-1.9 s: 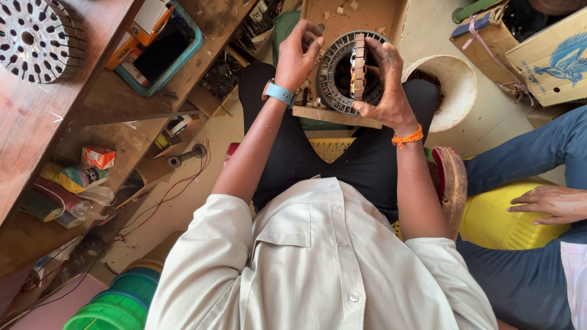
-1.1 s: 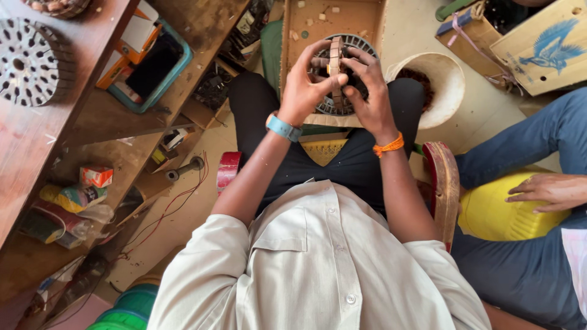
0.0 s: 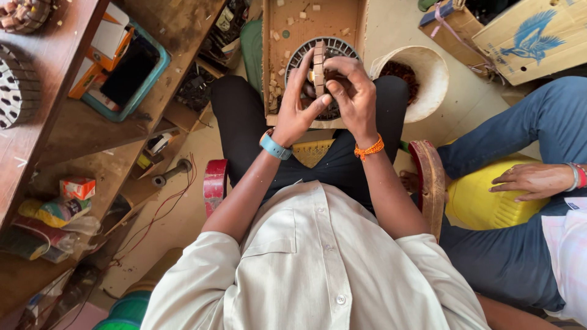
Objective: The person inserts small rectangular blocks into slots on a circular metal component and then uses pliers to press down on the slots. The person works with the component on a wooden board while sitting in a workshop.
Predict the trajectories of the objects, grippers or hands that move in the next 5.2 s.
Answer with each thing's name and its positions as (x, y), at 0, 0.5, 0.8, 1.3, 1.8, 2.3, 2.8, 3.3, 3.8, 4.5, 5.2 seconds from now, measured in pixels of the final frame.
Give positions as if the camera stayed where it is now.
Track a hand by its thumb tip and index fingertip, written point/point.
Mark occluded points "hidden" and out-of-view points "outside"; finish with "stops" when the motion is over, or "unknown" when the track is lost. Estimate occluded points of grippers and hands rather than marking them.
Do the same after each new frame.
slotted circular metal stator: (318, 70) (323, 68) (315, 69) (324, 68) (327, 70) (333, 72) (332, 71) (331, 72) (340, 78) (345, 80) (346, 74)
left hand: (331, 98)/(311, 48) (326, 87)/(317, 47) (320, 80)/(313, 47) (327, 82)/(320, 47) (326, 80)/(319, 43) (327, 72)/(325, 44) (323, 68)/(304, 40) (319, 69)/(291, 29) (284, 45)/(281, 26) (358, 249)/(364, 251) (402, 243)/(407, 233)
right hand: (331, 81)/(331, 69) (328, 74)/(334, 64) (323, 66)/(329, 60) (339, 80)/(336, 62) (334, 94)/(352, 46) (309, 119)/(342, 38) (309, 116)/(345, 37) (306, 115)/(345, 42) (331, 118)/(373, 44) (337, 116)/(388, 51) (341, 110)/(389, 44)

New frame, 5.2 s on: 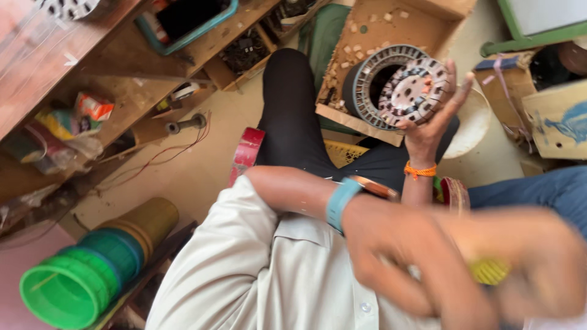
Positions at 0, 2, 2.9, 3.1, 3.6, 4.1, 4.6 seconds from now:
slotted circular metal stator: (414, 92) (400, 83) (400, 83) (400, 83) (400, 83) (400, 83) (395, 44)
orange-handled pliers: hidden outside (452, 130) (450, 140) (424, 126) (411, 128) (410, 137)
left hand: (464, 282)/(483, 276) outside (397, 30)/(401, 17) (395, 40)/(407, 16) (352, 25)/(355, 3) (406, 47)/(409, 6) (385, 76)/(426, 14)
right hand: (400, 125)/(471, 78) (469, 105)/(464, 96) (472, 140)/(449, 121) (467, 154)/(449, 133) (438, 135)/(423, 117) (427, 134)/(408, 122) (407, 143)/(404, 133)

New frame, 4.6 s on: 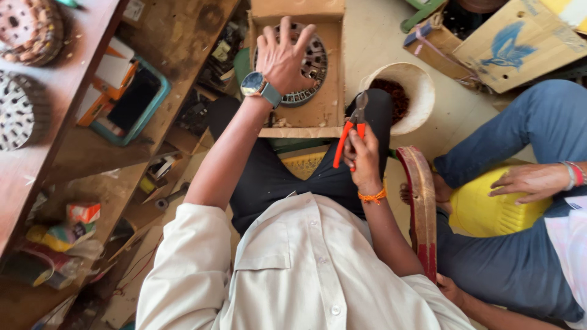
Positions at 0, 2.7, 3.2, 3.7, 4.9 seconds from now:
slotted circular metal stator: (298, 59) hidden (296, 68) stops
orange-handled pliers: (354, 126) (311, 113) (312, 111) (315, 112) (308, 119)
right hand: (353, 133)/(347, 126) (331, 120)/(333, 105) (331, 114)/(327, 90) (335, 111)/(329, 105) (325, 119)/(319, 112)

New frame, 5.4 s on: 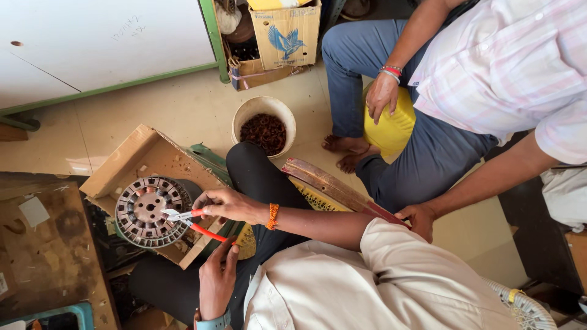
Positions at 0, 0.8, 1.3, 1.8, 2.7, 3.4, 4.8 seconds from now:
slotted circular metal stator: (150, 208) (150, 208) (165, 199) (162, 202) (159, 193) (154, 203) hidden
orange-handled pliers: (193, 219) (204, 214) (208, 213) (216, 214) (228, 177) (219, 178) (197, 209)
left hand: (234, 247)/(232, 238) (226, 238)/(219, 228) (137, 193)/(125, 192) (131, 195)/(124, 191) (193, 193)/(148, 172) (204, 204)/(195, 192) unknown
right hand: (205, 211)/(197, 210) (216, 213)/(216, 228) (218, 222)/(221, 231) (227, 228)/(225, 234) (224, 186)/(226, 192) (227, 177)/(219, 171) (213, 199)/(206, 194)

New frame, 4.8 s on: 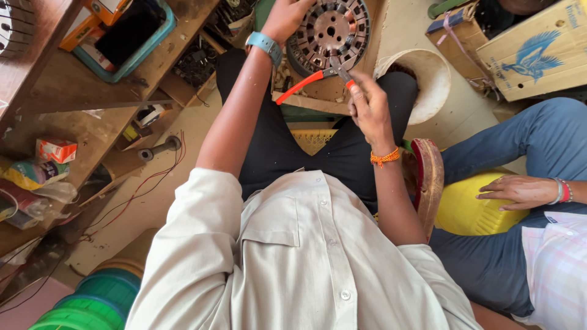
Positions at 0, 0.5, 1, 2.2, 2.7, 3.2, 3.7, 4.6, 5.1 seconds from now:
slotted circular metal stator: hidden hidden (327, 39) (333, 32) (333, 32) (344, 38) (344, 38) hidden hidden
orange-handled pliers: (330, 75) (331, 76) (334, 78) (343, 87) (346, 89) (371, 106) (380, 91) (338, 84) (336, 83)
right hand: (352, 86)/(348, 75) (351, 86)/(353, 74) (369, 96)/(357, 70) (344, 98)/(330, 106) (342, 106)/(341, 98) (368, 109)/(370, 95) (391, 96)/(391, 77) (357, 97)/(354, 85) (354, 94)/(353, 85)

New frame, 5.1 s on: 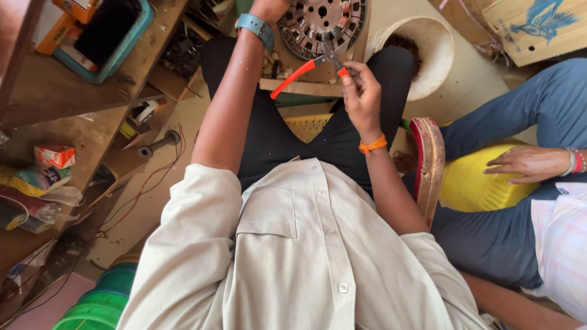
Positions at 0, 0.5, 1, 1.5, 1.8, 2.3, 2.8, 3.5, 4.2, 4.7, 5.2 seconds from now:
slotted circular metal stator: hidden (320, 6) (320, 6) (320, 6) (320, 6) (320, 6) (318, 2) (302, 11) (305, 8) stops
orange-handled pliers: (325, 64) (331, 60) (333, 66) (329, 66) (329, 69) (347, 63) (426, 68) (414, 74) (414, 66) (375, 83) (345, 61)
right hand: (345, 75)/(344, 65) (357, 69)/(343, 57) (344, 82)/(342, 58) (332, 74)/(312, 86) (323, 86)/(318, 91) (336, 83)/(334, 79) (423, 74)/(400, 70) (413, 72)/(397, 71) (417, 73)/(395, 76) (397, 88)/(373, 93) (350, 68)/(353, 45)

